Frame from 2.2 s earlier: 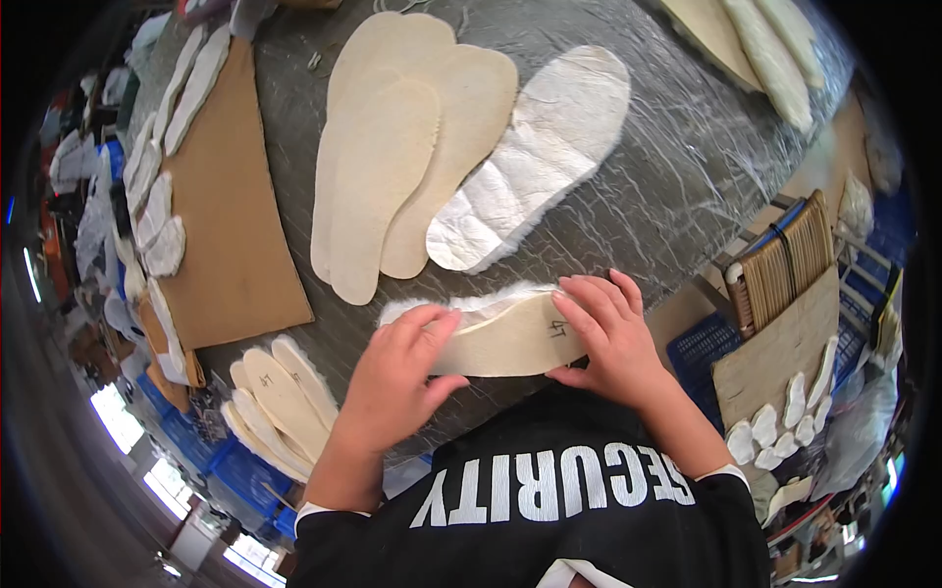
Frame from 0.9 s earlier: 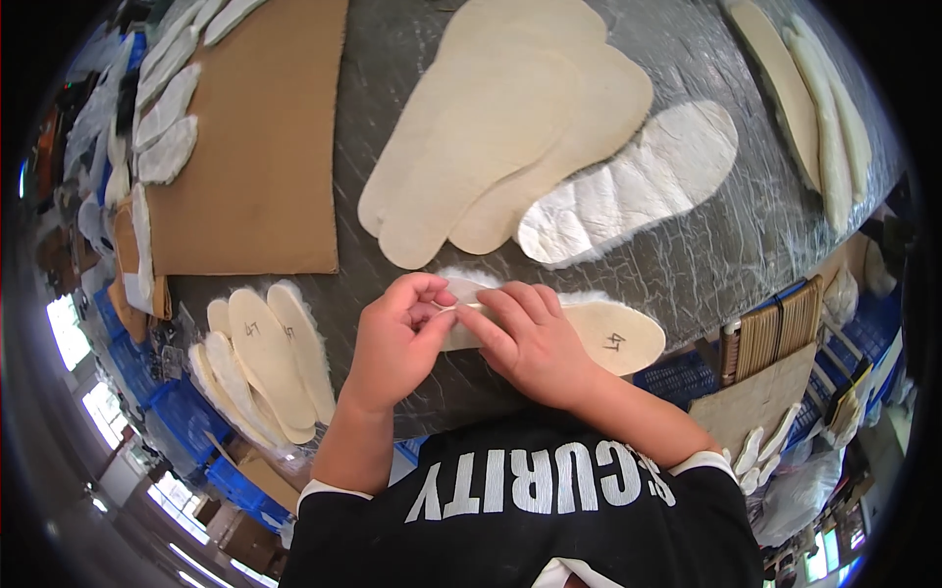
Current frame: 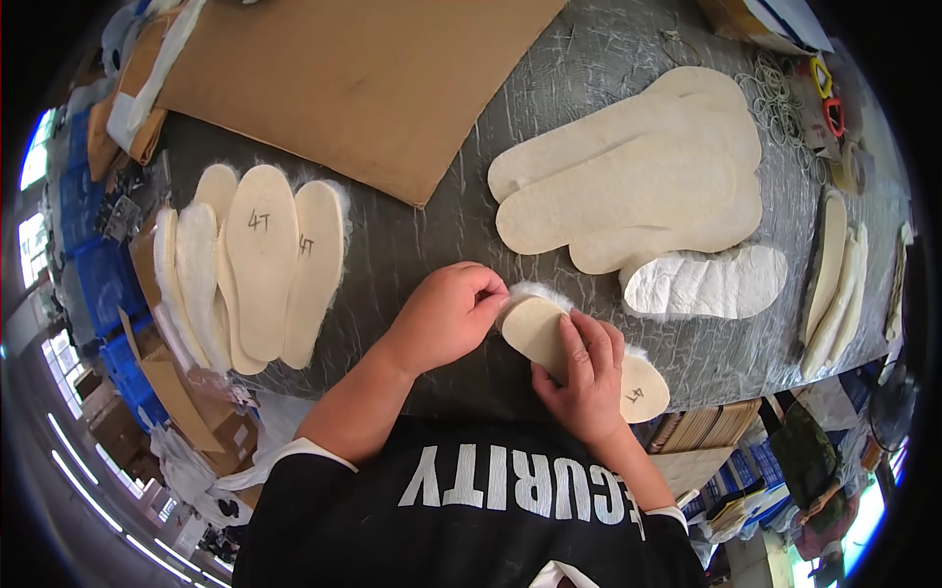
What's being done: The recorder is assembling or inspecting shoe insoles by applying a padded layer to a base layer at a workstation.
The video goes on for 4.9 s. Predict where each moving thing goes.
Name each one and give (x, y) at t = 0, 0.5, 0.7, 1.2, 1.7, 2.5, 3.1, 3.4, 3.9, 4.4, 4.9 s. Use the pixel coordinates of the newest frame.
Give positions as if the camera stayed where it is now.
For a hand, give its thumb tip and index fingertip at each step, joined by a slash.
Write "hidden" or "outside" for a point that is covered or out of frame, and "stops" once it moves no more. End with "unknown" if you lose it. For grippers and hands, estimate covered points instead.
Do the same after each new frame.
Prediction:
beige insole base marked 47: (581, 357) (580, 356) (580, 353) (580, 353) (577, 347) (558, 407) (548, 399) (549, 406) (563, 386) (559, 356) (557, 349)
white fleece insole pad: (567, 307) (561, 302) (562, 293) (593, 325) (591, 315) (549, 415) (541, 412) (541, 420) (533, 410) (526, 312) (522, 301)
left hand: (500, 298)/(496, 298) (506, 288)/(504, 290) (495, 267)/(500, 272) (537, 360)/(545, 305) (520, 361)/(546, 290) (531, 422)/(532, 407) (485, 404)/(488, 395) (487, 407)/(491, 400) (483, 392)/(502, 395) (507, 396)/(509, 367) (488, 372)/(493, 338)
right hand: (544, 365)/(562, 317) (544, 361)/(562, 315) (546, 358)/(564, 310) (560, 404)/(638, 339) (579, 403)/(620, 334) (554, 432)/(563, 399) (579, 428)/(598, 391) (564, 435)/(585, 403) (565, 409)/(570, 403) (522, 396)/(523, 345) (517, 377)/(526, 320)

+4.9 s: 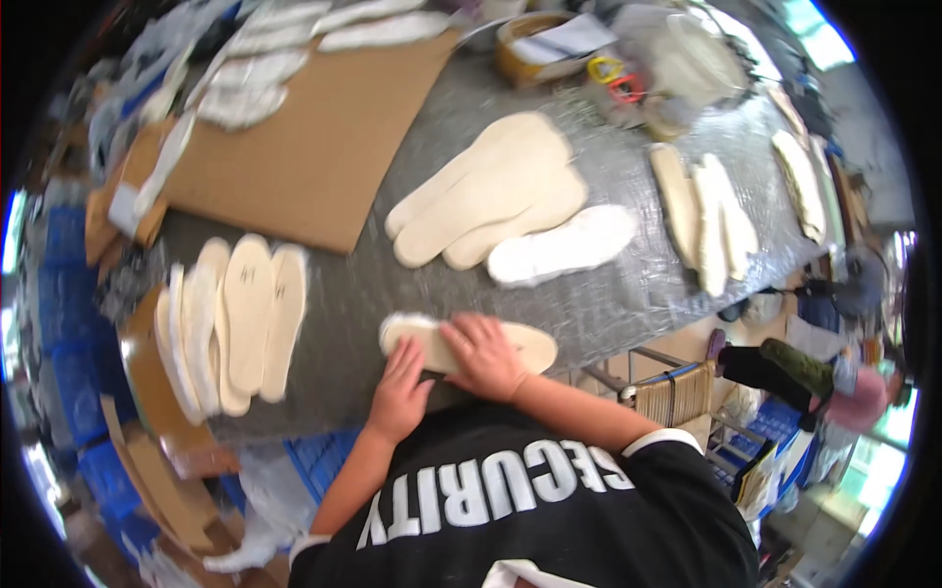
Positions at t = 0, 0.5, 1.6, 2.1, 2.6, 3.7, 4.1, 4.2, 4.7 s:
beige insole base marked 47: (468, 347) (615, 247) (674, 213) stops
white fleece insole pad: (241, 104) (241, 104) (238, 108) (332, 201) (421, 327) (460, 352) (463, 355) (463, 355) (450, 351)
left hand: (422, 384)/(417, 353) (365, 362)/(367, 356) (267, 137)/(266, 139) (340, 264)/(337, 259) (469, 374)/(473, 363) (353, 362)/(343, 363) (423, 247)/(406, 211) (429, 245)/(410, 203) (417, 224)/(409, 218)
right hand: (447, 382)/(437, 331) (582, 270)/(598, 220) (483, 285)/(477, 258) (406, 262)/(396, 257) (475, 354)/(470, 336) (532, 340)/(533, 327) (550, 345)/(560, 327) (561, 347)/(572, 330) (544, 344)/(546, 335)

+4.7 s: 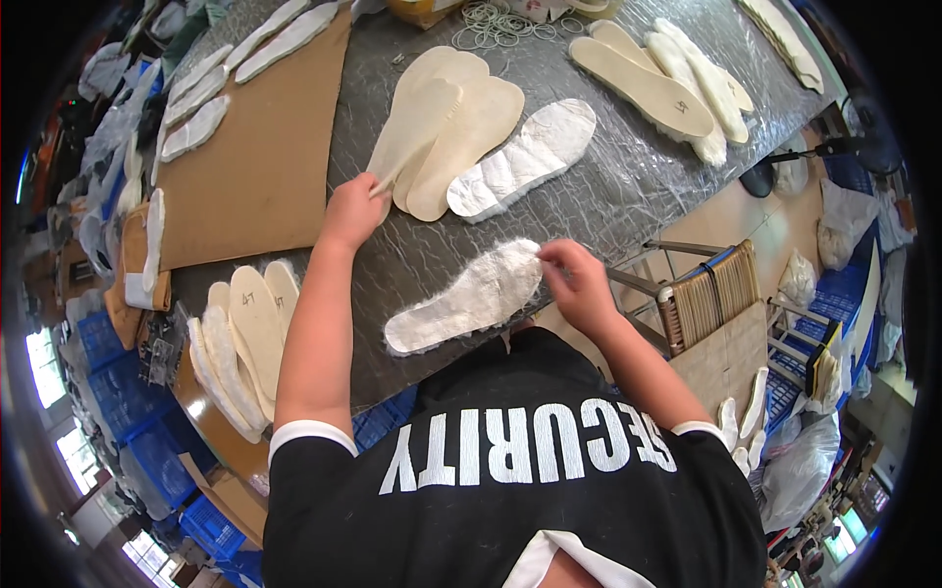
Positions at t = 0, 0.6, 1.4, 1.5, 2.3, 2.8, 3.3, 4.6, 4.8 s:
white fleece insole pad: (468, 300) (472, 302) (472, 302) (472, 302) (472, 302) (470, 294) (465, 295) (449, 274) (451, 310)
beige insole base marked 47: (415, 132) (290, 150) (259, 191) (307, 214) (493, 295) (527, 277) (536, 273) (530, 267) (500, 270)
beige insole base marked 47: (386, 184) (316, 133) (393, 180) (385, 181) stops
left hand: (382, 191)/(375, 189) (325, 178)/(332, 176) (269, 228)/(273, 206) (305, 267)/(312, 240) (451, 371)/(419, 317) (475, 351)/(455, 290) (476, 348)/(458, 286) (487, 356)/(464, 288) (480, 346)/(454, 290)
right hand: (540, 267)/(539, 256) (411, 222)/(405, 199) (397, 216)/(405, 205) (402, 195)/(405, 197) (551, 283)/(543, 260) (539, 285)/(522, 263) (538, 286)/(519, 264) (528, 279)/(534, 243) (536, 281)/(532, 254)

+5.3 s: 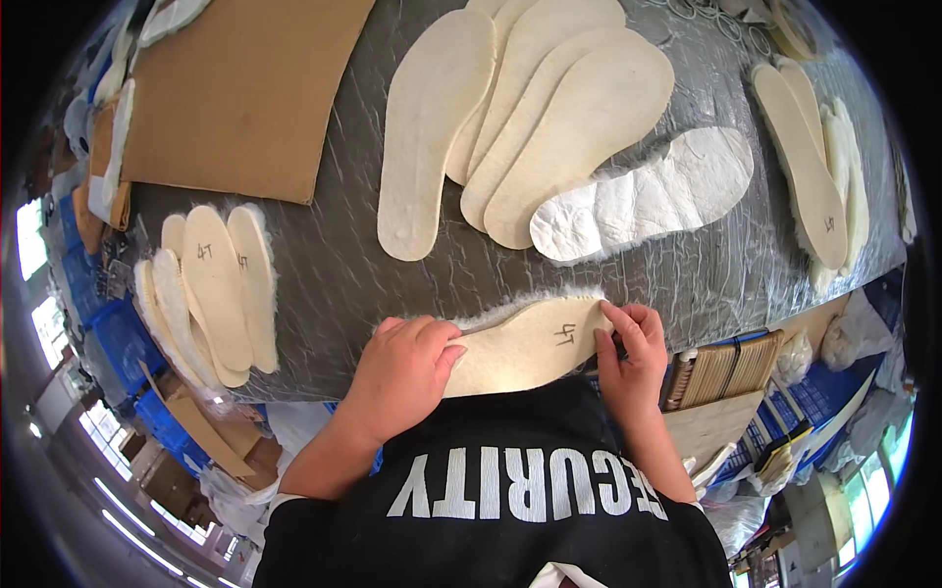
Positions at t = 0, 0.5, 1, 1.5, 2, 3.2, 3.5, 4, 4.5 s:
white fleece insole pad: (497, 312) (510, 309) (498, 299) (491, 288) (512, 280) (514, 298) (448, 295) (532, 291) (527, 297)
beige insole base marked 47: (503, 353) (507, 345) (495, 340) (493, 342) (498, 338) (490, 353) (494, 350) (516, 326) (519, 363)
left hand: (457, 352)/(450, 339) (460, 339)/(452, 329) (413, 343)/(406, 321) (390, 320)/(388, 314) (407, 332)/(411, 329) (377, 360)/(375, 360) (374, 331)/(384, 330) (434, 328)/(468, 344) (451, 344)/(472, 360)
right hand: (599, 334)/(604, 307) (567, 363)/(549, 335) (529, 350)/(518, 317) (456, 339)/(449, 329) (468, 332)/(465, 322) (483, 352)/(498, 324) (489, 341)/(506, 333) (508, 302)/(494, 320) (504, 324)/(488, 346)

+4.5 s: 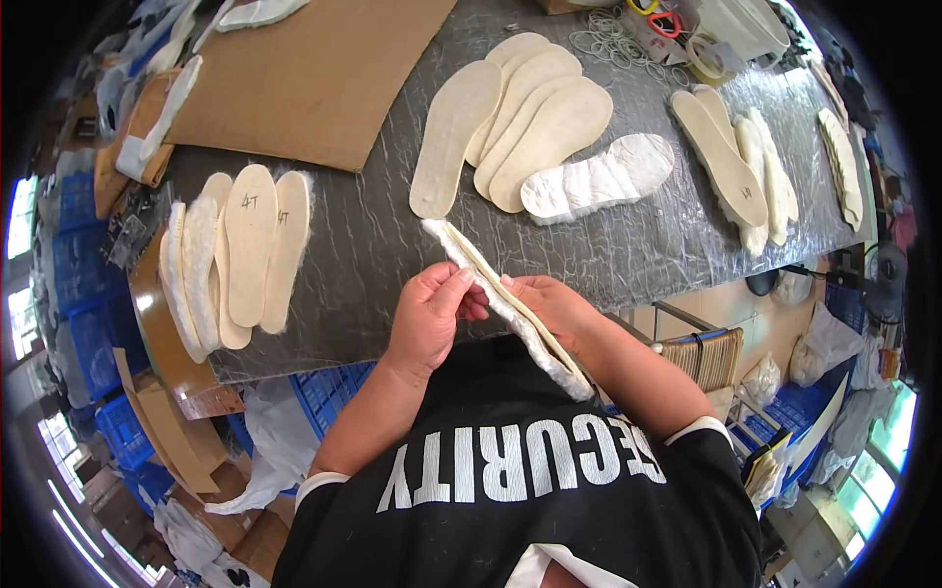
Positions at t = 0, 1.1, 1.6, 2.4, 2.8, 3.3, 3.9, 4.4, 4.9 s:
white fleece insole pad: (505, 313) (531, 379) (493, 356) (475, 338) (472, 331) (478, 313) (397, 282) (490, 280) (613, 208)
beige insole base marked 47: (514, 301) (508, 345) (480, 340) (475, 326) (471, 315) (477, 303) (491, 272) (521, 262) (724, 153)
left hand: (463, 272)/(478, 288) (531, 378)/(531, 362) (491, 367)/(503, 348) (463, 337)/(458, 323) (442, 331)/(434, 300) (443, 318)/(440, 301) (454, 334)/(452, 297) (387, 297)/(383, 270) (338, 85)/(334, 85)
right hand: (499, 276)/(484, 302) (473, 324)/(455, 343) (511, 343)/(491, 336) (527, 357)/(511, 323) (513, 333)/(526, 323) (522, 324)/(519, 308) (470, 314)/(462, 251) (521, 268)/(526, 257) (683, 195)/(693, 172)

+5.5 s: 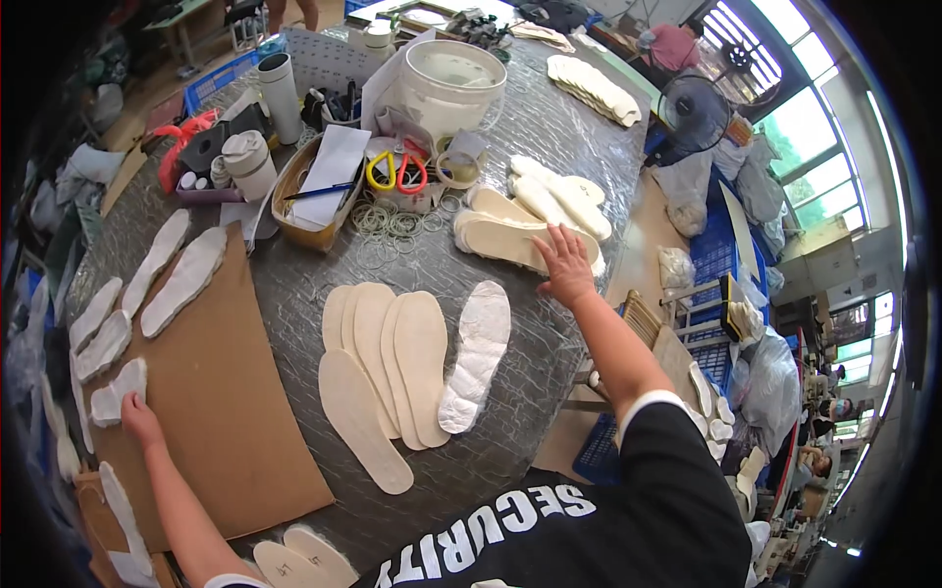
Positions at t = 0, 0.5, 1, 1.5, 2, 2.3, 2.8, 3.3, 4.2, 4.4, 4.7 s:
beige insole base marked 47: (523, 240) (511, 216) (530, 238) (561, 283) stops
beige insole base marked 47: (359, 419) (359, 419) (359, 419) (359, 419) (359, 419) (359, 419) (336, 458) (461, 522) (477, 492) stops
white fleece insole pad: (119, 392) (142, 438) outside (462, 520) (460, 500) (460, 497) (458, 502) (420, 537) (470, 448) stops
left hand: (133, 396)/(132, 393) (127, 464)/(118, 462) outside (499, 485)/(476, 474) (429, 534)/(424, 533) (392, 489)/(372, 491) (359, 513)/(347, 488) (469, 578)/(425, 559) (482, 537)/(444, 512) stops
right hand: (540, 280)/(538, 241) (533, 236)/(522, 228) (522, 268)/(521, 236) (486, 439)/(485, 440) (483, 439)/(480, 433) (488, 441)/(485, 437) (487, 446)/(482, 438) (466, 478)/(449, 482) (502, 460)/(479, 446) stops

